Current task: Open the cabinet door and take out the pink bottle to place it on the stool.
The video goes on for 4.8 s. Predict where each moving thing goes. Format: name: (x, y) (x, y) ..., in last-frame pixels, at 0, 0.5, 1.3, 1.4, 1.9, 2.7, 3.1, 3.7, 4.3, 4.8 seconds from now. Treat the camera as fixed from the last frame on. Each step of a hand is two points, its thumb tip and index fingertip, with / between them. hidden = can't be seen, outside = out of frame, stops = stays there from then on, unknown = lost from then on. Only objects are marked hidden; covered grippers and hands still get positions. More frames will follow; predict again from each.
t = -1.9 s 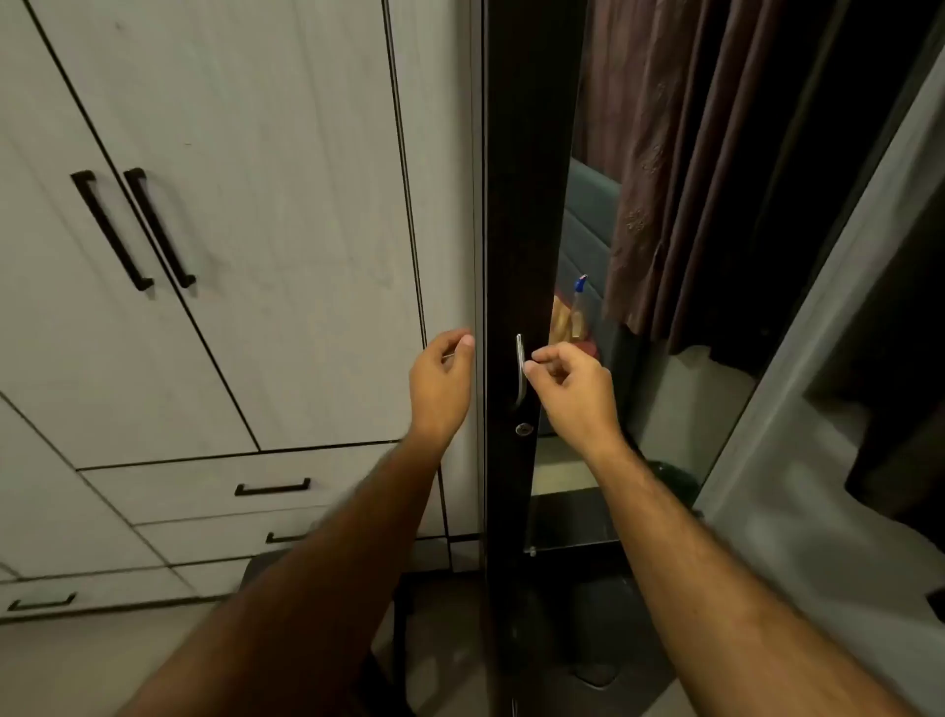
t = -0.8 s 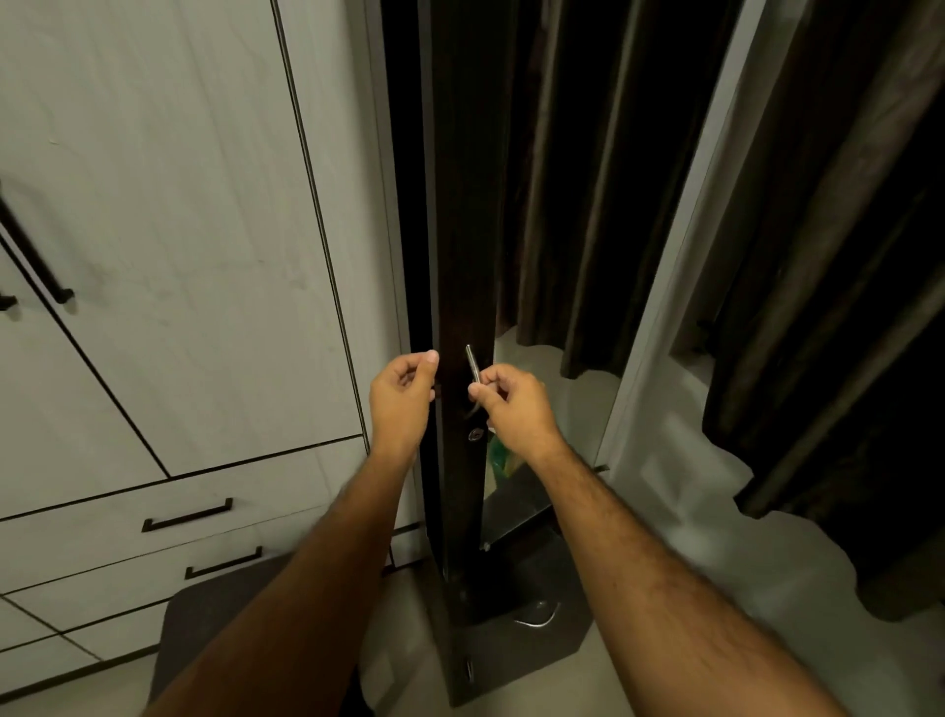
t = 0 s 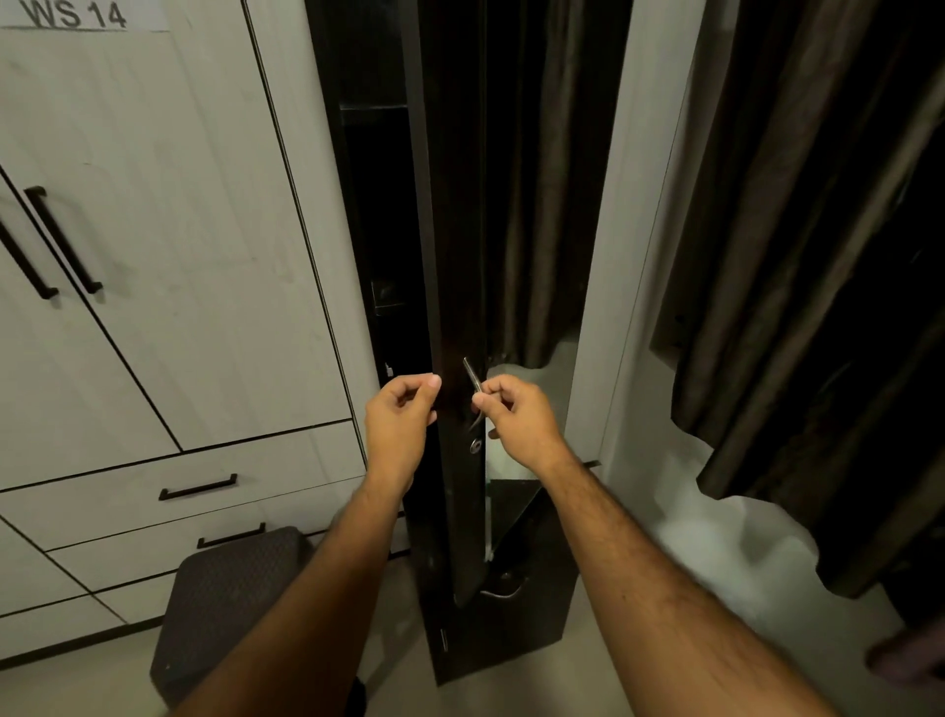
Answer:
dark mirrored cabinet door: (517, 259) (551, 283) (637, 271) (646, 276) (684, 267) (716, 264) stops
left hand: (430, 378)/(436, 375) (499, 410)/(501, 404) (625, 428)/(636, 416) (642, 420)/(654, 408) (694, 399)/(684, 359) (695, 421)/(687, 383) (632, 429)/(625, 397) (471, 393)/(471, 367) (491, 456)/(493, 433) (511, 498)/(507, 479)
right hand: (477, 392)/(474, 398) (542, 412)/(535, 415) (655, 429)/(646, 427) (669, 438)/(659, 429) (676, 472)/(698, 432) (740, 467)/(738, 479) (697, 470)/(702, 500) (539, 409)/(544, 425) (558, 472)/(559, 486) (582, 501)/(586, 511)

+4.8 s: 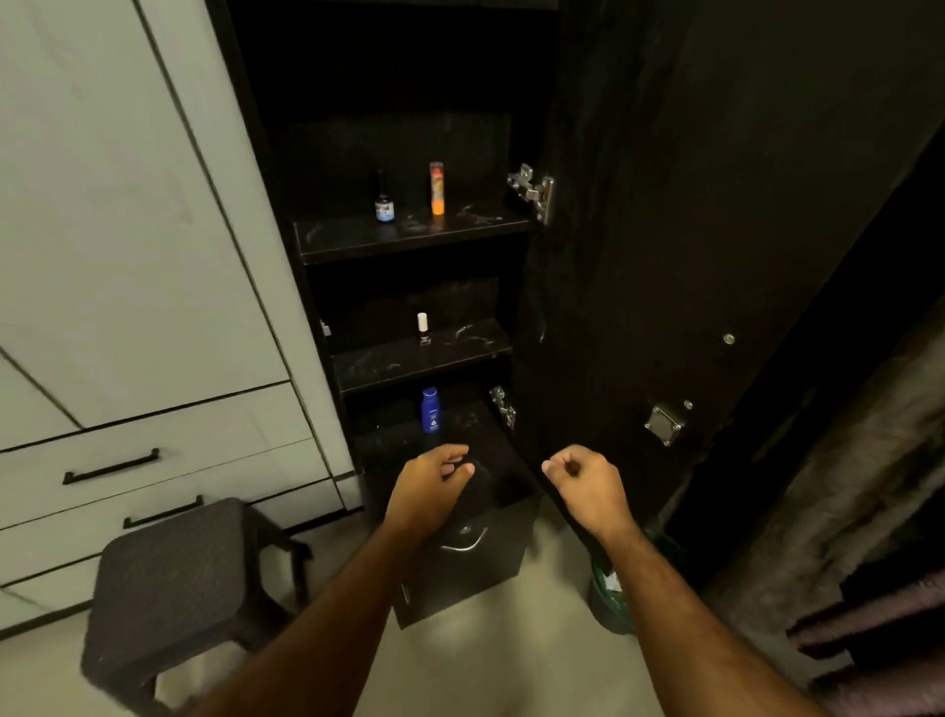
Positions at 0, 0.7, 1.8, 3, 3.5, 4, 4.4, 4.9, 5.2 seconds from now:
pink bottle: outside outside outside outside outside (60, 461) (126, 524) (157, 562) (174, 559)
left hand: (471, 466)/(467, 445) (410, 177)/(400, 150) outside outside outside (35, 472)/(38, 458) (110, 527)/(111, 521) (141, 566)/(143, 560) (154, 560)/(155, 557)
right hand: (546, 464)/(551, 474) (456, 180)/(458, 184) outside outside outside (59, 459)/(60, 442) (125, 527)/(133, 516) (158, 559)/(160, 552) (174, 552)/(180, 548)

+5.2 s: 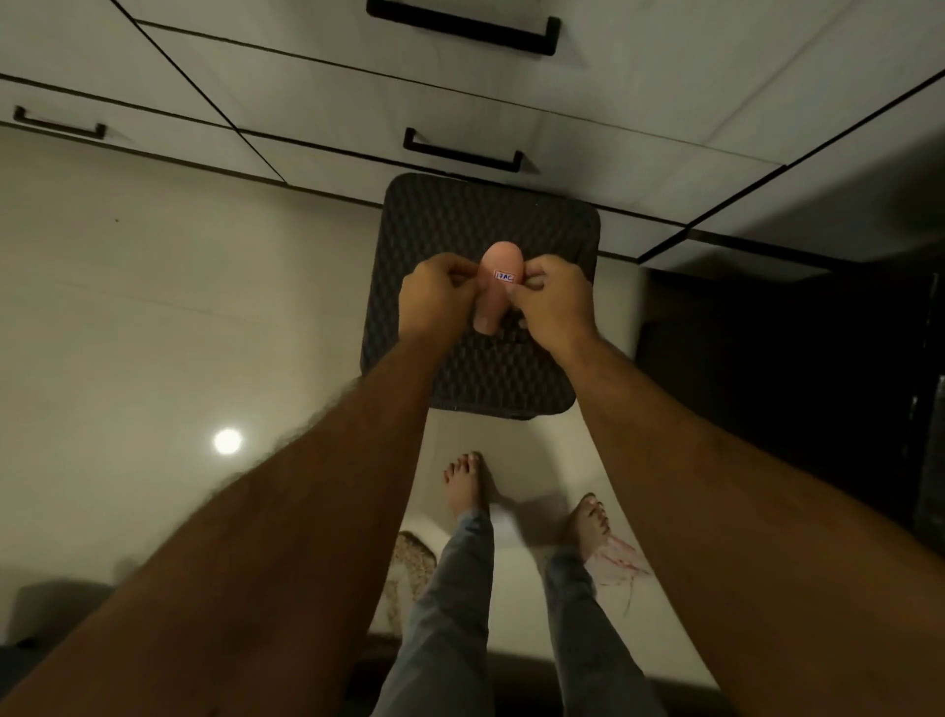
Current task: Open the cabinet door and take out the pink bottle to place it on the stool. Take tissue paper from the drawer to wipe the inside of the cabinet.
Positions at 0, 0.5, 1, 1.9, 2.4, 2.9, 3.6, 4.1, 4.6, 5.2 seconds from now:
left hand: (478, 280)/(474, 269) (471, 294)/(470, 290) (683, 381)/(650, 347) outside outside outside outside outside outside outside
right hand: (508, 285)/(515, 278) (524, 306)/(528, 291) (722, 371)/(712, 352) outside outside outside outside outside outside outside

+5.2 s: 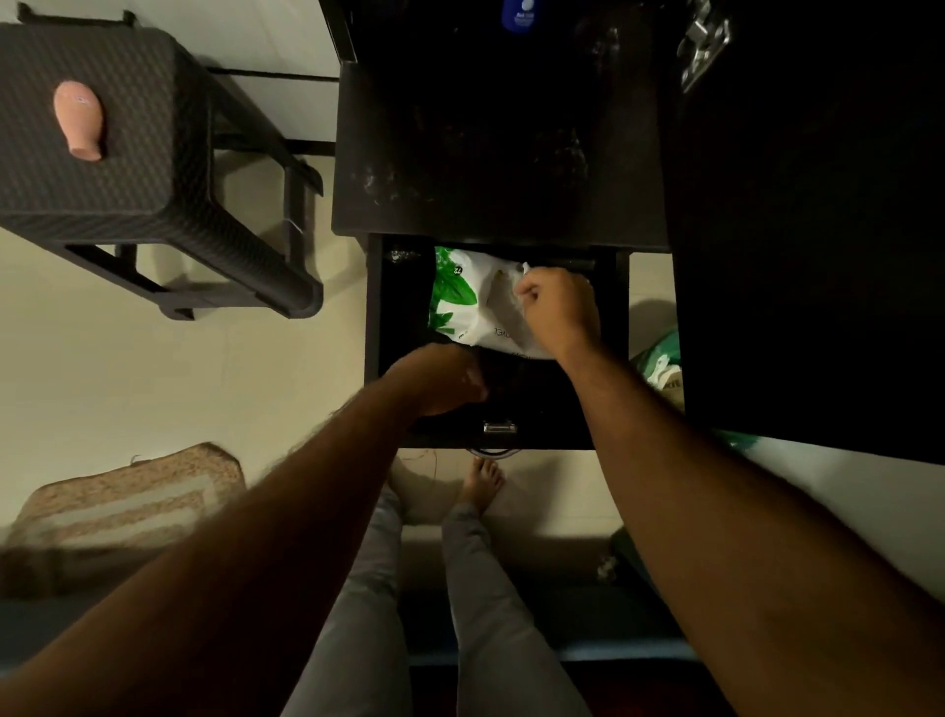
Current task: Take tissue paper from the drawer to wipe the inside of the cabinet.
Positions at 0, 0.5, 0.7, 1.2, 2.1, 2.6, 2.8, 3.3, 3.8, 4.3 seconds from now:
green and white tissue pack: (495, 300) (486, 296) (487, 295) (495, 298) (487, 295) (489, 295) (490, 297) (494, 296) (491, 293) (485, 280)
white tissue sheet: hidden hidden hidden hidden hidden (503, 293) (506, 297) (522, 300) (537, 298) (527, 329)
left hand: (481, 389)/(480, 387) (488, 332)/(483, 296) (490, 338)/(485, 296) (493, 334)/(483, 303) (491, 332)/(484, 300) (489, 332)/(484, 299) (490, 327)/(484, 299) (492, 327)/(487, 300) (500, 318)/(508, 295) (523, 305)/(515, 310)
right hand: (536, 295)/(514, 298) (523, 285)/(515, 285) (513, 295)/(510, 298) (531, 316)/(530, 315) (516, 283)/(511, 282) (508, 293)/(511, 296) (515, 293)/(516, 291) (532, 314)/(520, 293) (561, 291)/(558, 294) (534, 288)/(546, 286)

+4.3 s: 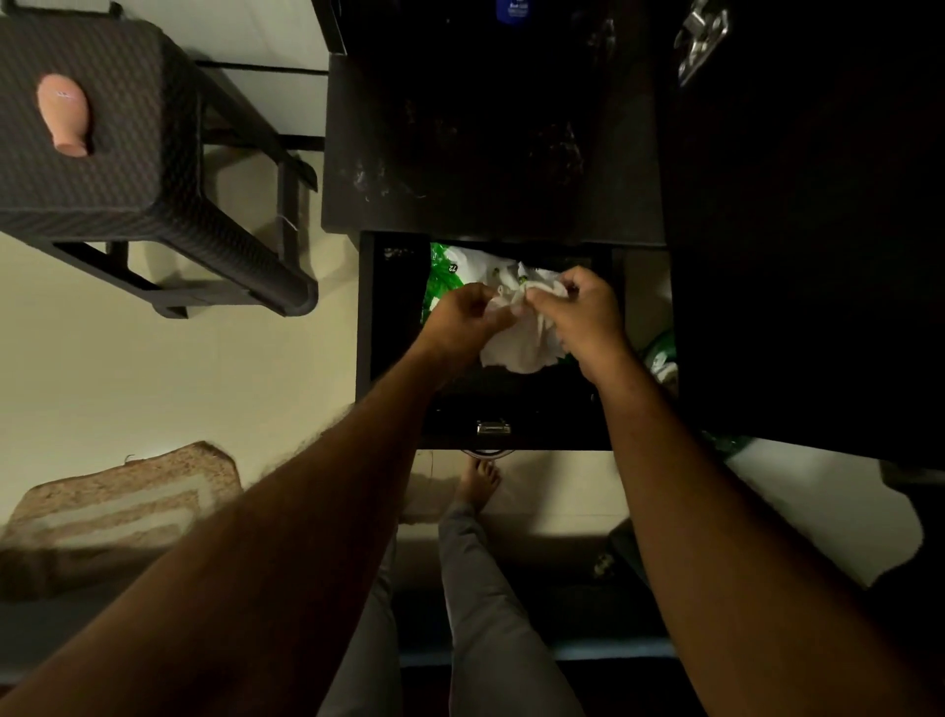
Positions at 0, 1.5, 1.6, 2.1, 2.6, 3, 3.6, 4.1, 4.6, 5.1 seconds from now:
dark drawer with silver handle: (492, 378) (498, 280) (496, 267) (507, 258) (493, 273) (493, 273) (493, 273) hidden hidden hidden
white tissue sheet: (521, 328) (462, 319) (459, 311) (471, 275) (481, 177) hidden hidden hidden hidden hidden
left hand: (517, 304)/(509, 308) (437, 305)/(446, 303) (440, 300)/(445, 298) (456, 255)/(462, 255) (459, 115)/(468, 120) unknown
right hand: (528, 287)/(541, 284) (609, 295)/(554, 310) (623, 287)/(553, 296) (642, 260)/(571, 262) (539, 99)/(509, 152) unknown

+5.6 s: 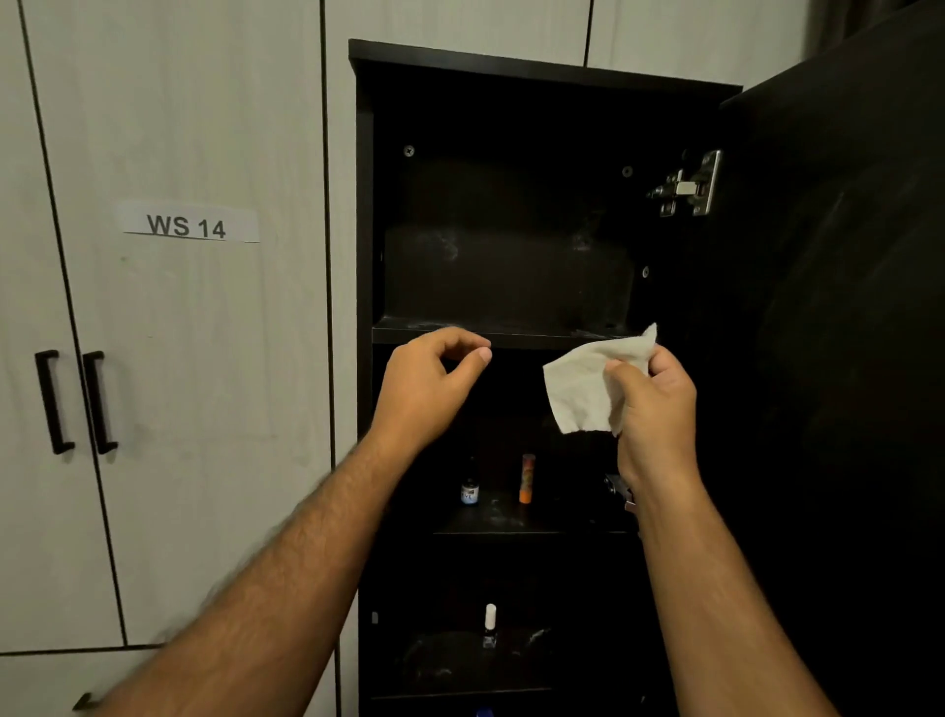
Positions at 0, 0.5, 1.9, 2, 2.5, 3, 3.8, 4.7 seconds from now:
white tissue sheet: (594, 384) (593, 340) (583, 318) (586, 314) (578, 316) (579, 317) (518, 316) (539, 317)
left hand: (487, 348)/(494, 341) (463, 319)/(470, 314) (493, 295)/(495, 287) (497, 295)/(498, 289) (495, 289)/(496, 287) (491, 283)/(491, 285) (487, 276)/(488, 283) (479, 261)/(483, 281)
right hand: (612, 368)/(606, 350) (611, 338)/(611, 312) (557, 293)/(591, 329) (551, 291)/(591, 325) (542, 282)/(587, 305) (555, 281)/(592, 326) (509, 293)/(523, 323) (511, 289)/(534, 324)

